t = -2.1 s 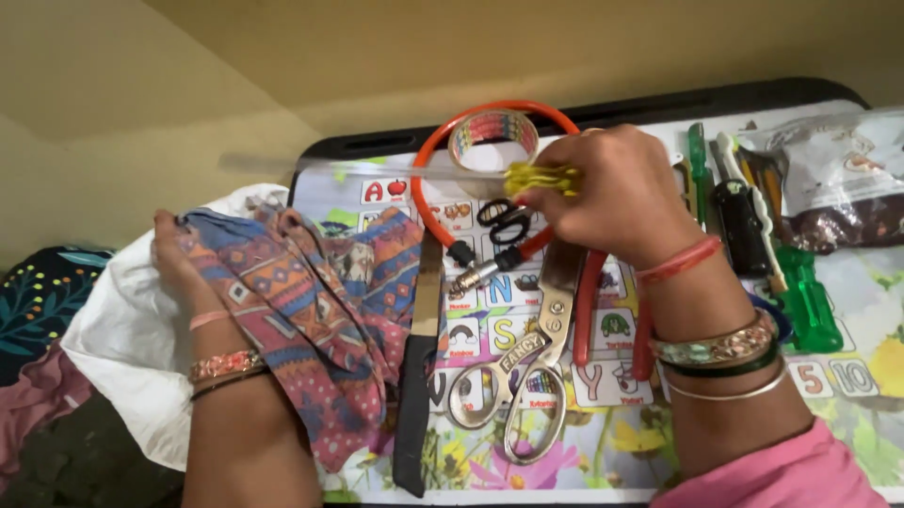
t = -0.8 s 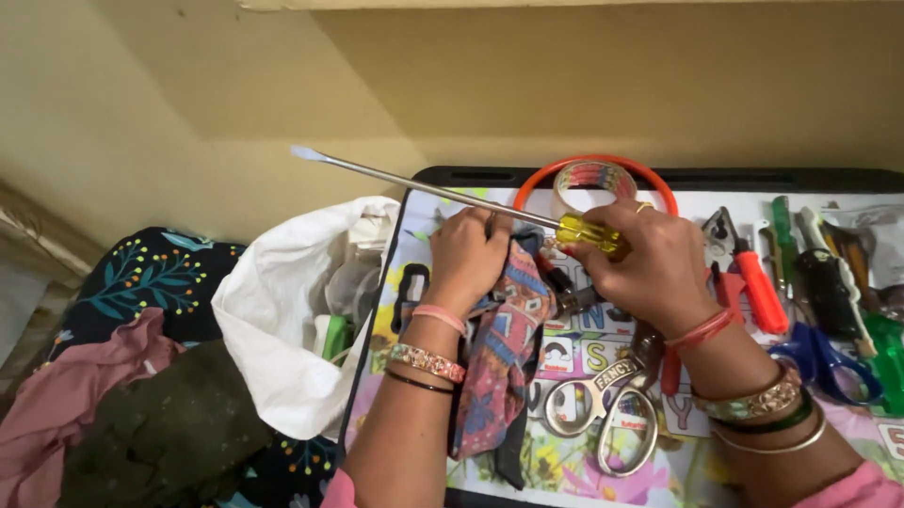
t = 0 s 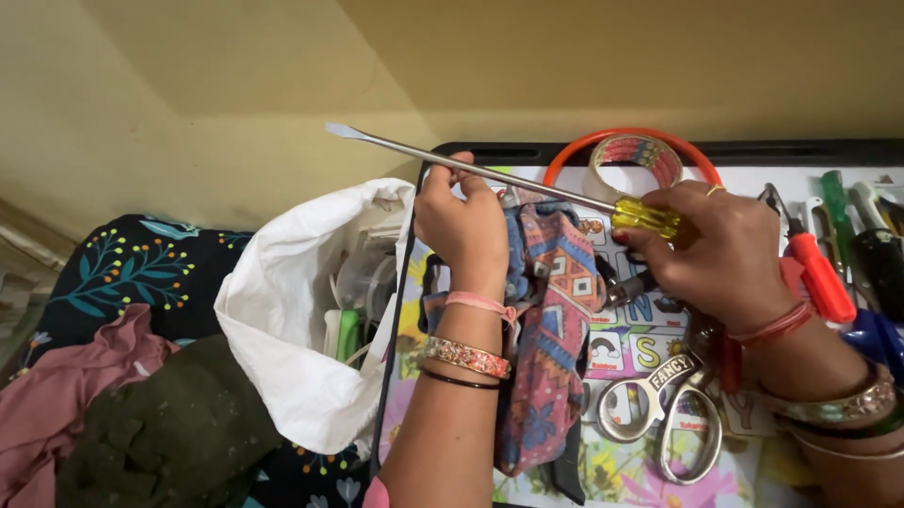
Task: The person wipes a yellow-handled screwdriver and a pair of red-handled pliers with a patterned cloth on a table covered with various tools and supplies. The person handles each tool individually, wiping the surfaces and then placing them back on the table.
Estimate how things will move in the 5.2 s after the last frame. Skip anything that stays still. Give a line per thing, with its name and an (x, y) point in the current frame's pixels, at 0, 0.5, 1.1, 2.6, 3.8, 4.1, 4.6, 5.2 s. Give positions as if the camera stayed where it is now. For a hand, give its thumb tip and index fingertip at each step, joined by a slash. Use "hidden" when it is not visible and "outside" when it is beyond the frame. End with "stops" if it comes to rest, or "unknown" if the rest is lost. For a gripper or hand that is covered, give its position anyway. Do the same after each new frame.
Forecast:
yellow-handled screwdriver: (579, 200) (581, 207) (581, 207) (657, 177) (588, 150) (571, 153) (567, 156) (559, 159)
patterned pink and blue cloth: (551, 317) (551, 317) (551, 317) (622, 309) (662, 301) (634, 304) (641, 307) (649, 301)
left hand: (465, 172)/(467, 161) (447, 181)/(464, 162) (473, 179)/(491, 171) (548, 180)/(522, 199) (602, 202)/(583, 174) (590, 210)/(591, 199) (589, 209)/(592, 197) (582, 214)/(589, 193)
right hand: (620, 233)/(648, 205) (622, 237)/(645, 209) (618, 236)/(641, 209) (675, 210)/(687, 192) (638, 228)/(645, 196) (622, 245)/(631, 199) (615, 240)/(635, 205) (624, 226)/(616, 215)

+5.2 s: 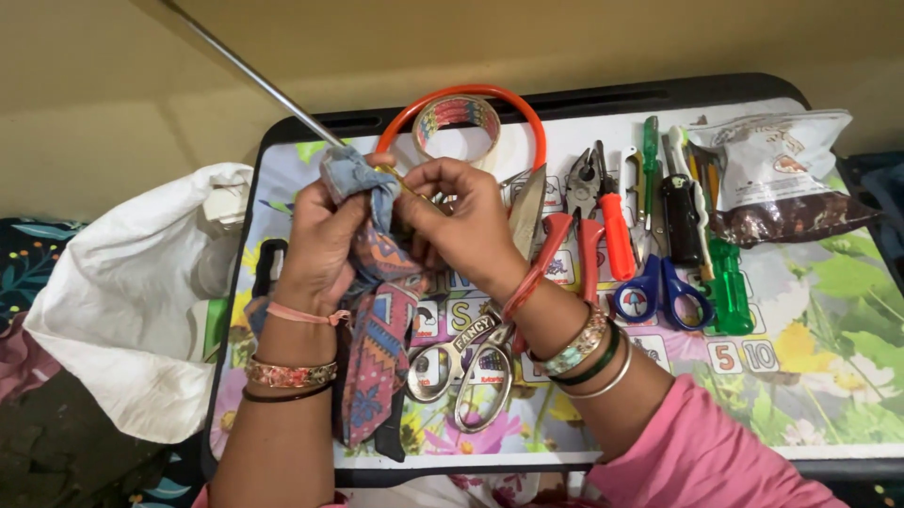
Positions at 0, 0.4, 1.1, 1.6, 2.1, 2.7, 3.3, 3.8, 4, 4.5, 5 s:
yellow-handled screwdriver: (332, 140) (360, 171) (346, 165) (350, 187) (346, 166) (350, 184) (452, 220) (411, 248) (413, 253) (369, 178) (382, 182)
patterned pink and blue cloth: (379, 282) (366, 284) (378, 278) (361, 296) (362, 282) (317, 276) (348, 264) (367, 291) (378, 293) (379, 280) (368, 285)
left hand: (373, 190)/(381, 167) (337, 179)/(347, 164) (350, 187)/(357, 155) (311, 172)/(333, 166) (323, 181)/(340, 166) (207, 174)/(232, 164) (278, 172)/(343, 166) (372, 195)/(388, 192) (370, 184)/(391, 191) (325, 166)/(348, 160) (309, 177)/(275, 144)
right hand: (402, 201)/(405, 188) (385, 208)/(394, 183) (389, 182)/(373, 193) (366, 235)/(381, 194) (382, 210)/(379, 194) (423, 185)/(410, 200) (485, 132)/(453, 174) (415, 145)/(400, 217) (417, 141)/(412, 224) (365, 189)/(356, 230) (403, 194)/(405, 215)

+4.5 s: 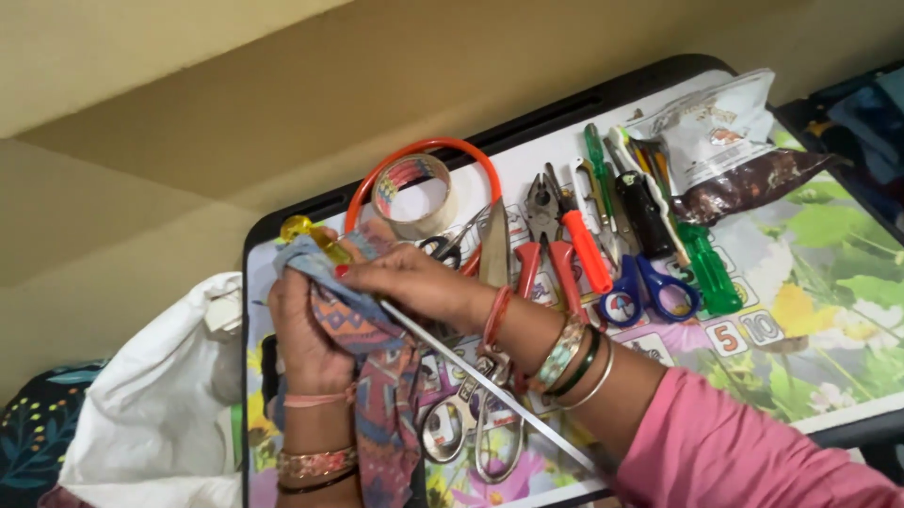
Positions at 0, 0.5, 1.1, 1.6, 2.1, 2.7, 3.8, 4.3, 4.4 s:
yellow-handled screwdriver: (336, 255) (349, 255) (348, 249) (339, 263) (342, 247) (337, 276) (359, 279) (350, 278) (344, 275)
patterned pink and blue cloth: (374, 346) (370, 352) (354, 344) (374, 347) stops
left hand: (294, 257)/(315, 244) (288, 268)/(250, 249) (262, 273)/(274, 253) (287, 249)/(312, 248) (318, 256)/(329, 239) (277, 249)/(308, 244) (341, 268)/(314, 230) (321, 264)/(326, 254) (319, 268)/(325, 258)
right hand: (332, 268)/(337, 307) (372, 260)/(379, 278) (371, 259)/(379, 285) (358, 270)/(375, 309) (363, 262)/(372, 298) (346, 290)/(363, 304) (354, 298)/(379, 289) (349, 301)/(361, 305) (346, 297)/(347, 312)

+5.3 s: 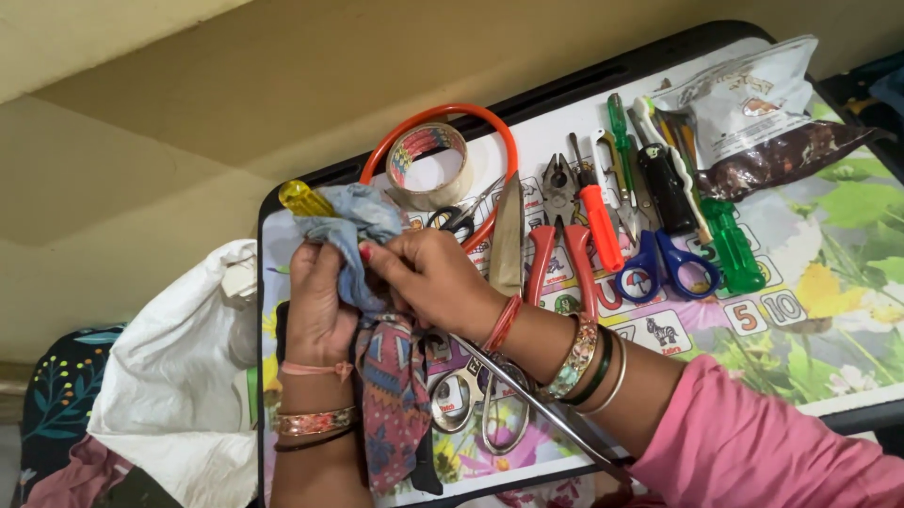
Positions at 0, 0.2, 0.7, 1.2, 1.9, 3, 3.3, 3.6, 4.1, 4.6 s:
yellow-handled screwdriver: (318, 209) (317, 208) (343, 230) (368, 239) (361, 241) (371, 245) (356, 264) (353, 266) (343, 256) (344, 250)
patterned pink and blue cloth: (387, 332) (383, 331) (384, 333) (387, 328) (384, 321) (389, 324) (377, 329) stops
left hand: (339, 234)/(349, 233) (339, 236)/(347, 231) (335, 240)/(346, 235) (342, 231)/(353, 231) (318, 226)/(311, 196) (331, 224)/(313, 196) (294, 218)/(293, 204) (274, 219)/(297, 213) (263, 224)/(297, 214) (270, 214)/(301, 211)
right hand: (369, 254)/(392, 295) (368, 268)/(391, 297) (368, 250)/(379, 295) (373, 258)/(398, 288) (381, 230)/(368, 281) (379, 261)/(355, 228) (363, 288)/(346, 248) (363, 286)/(341, 249) (367, 251)/(367, 269) (364, 261)/(376, 297)

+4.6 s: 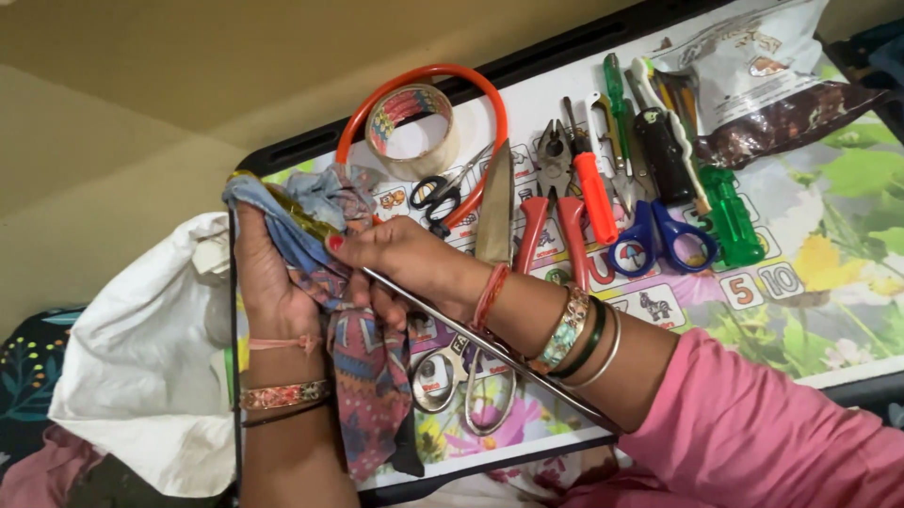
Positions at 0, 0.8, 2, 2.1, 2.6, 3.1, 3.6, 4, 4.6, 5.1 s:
yellow-handled screwdriver: (318, 230) (330, 230) (344, 228) (339, 234) (356, 210) (356, 202) (338, 204) (335, 209) (344, 191) (343, 189)
patterned pink and blue cloth: (353, 317) (358, 315) (363, 314) (364, 314) (370, 314) (374, 317) stops
left hand: (239, 192)/(273, 189) (253, 209)/(281, 196) (281, 199)/(302, 195) (271, 197)/(298, 195) (338, 212)/(350, 204) (329, 199)/(346, 206) (305, 201)/(325, 206) (297, 194)/(323, 210) (330, 212)/(336, 206) (333, 210)/(343, 200)
right hand: (340, 241)/(354, 279) (349, 242)/(339, 273) (359, 249)/(374, 280) (345, 253)/(368, 278) (365, 233)/(383, 265) (365, 225)/(375, 255) (356, 219)/(346, 252) (349, 242)/(369, 283) (359, 213)/(375, 250) (365, 209)/(381, 248)

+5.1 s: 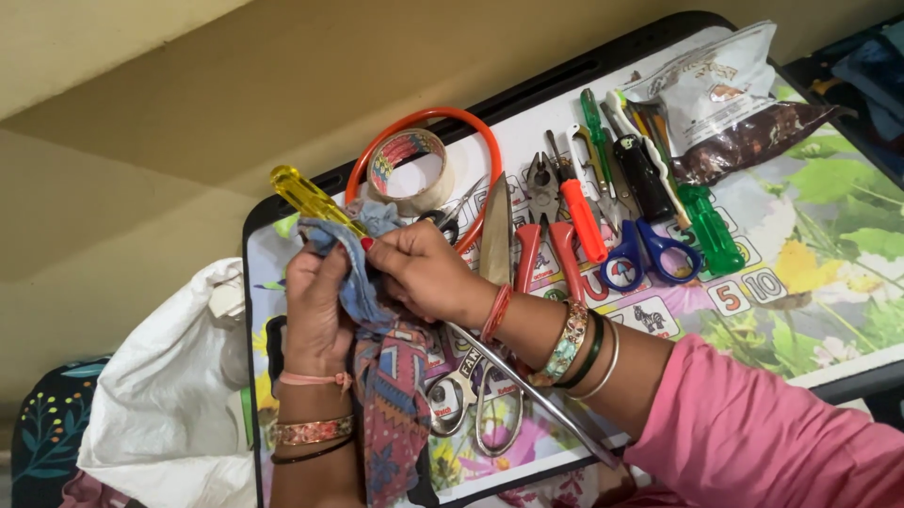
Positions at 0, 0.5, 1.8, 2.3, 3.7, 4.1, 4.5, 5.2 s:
yellow-handled screwdriver: (349, 227) (348, 227) (295, 243) (256, 231) (301, 235) (307, 241) (259, 231) (321, 227)
left hand: (340, 247)/(349, 237) (338, 246)/(349, 241) (253, 238)/(288, 227) (270, 238)/(287, 232) (272, 241)/(298, 229) (284, 240)/(302, 229) (282, 233)/(307, 235) (262, 197)/(257, 197)
right hand: (370, 245)/(387, 281) (370, 235)/(367, 268) (349, 282)/(317, 269) (352, 281)/(331, 279) (372, 268)/(368, 288) (374, 269)/(381, 292) (365, 286)/(391, 318) (344, 255)/(320, 199)

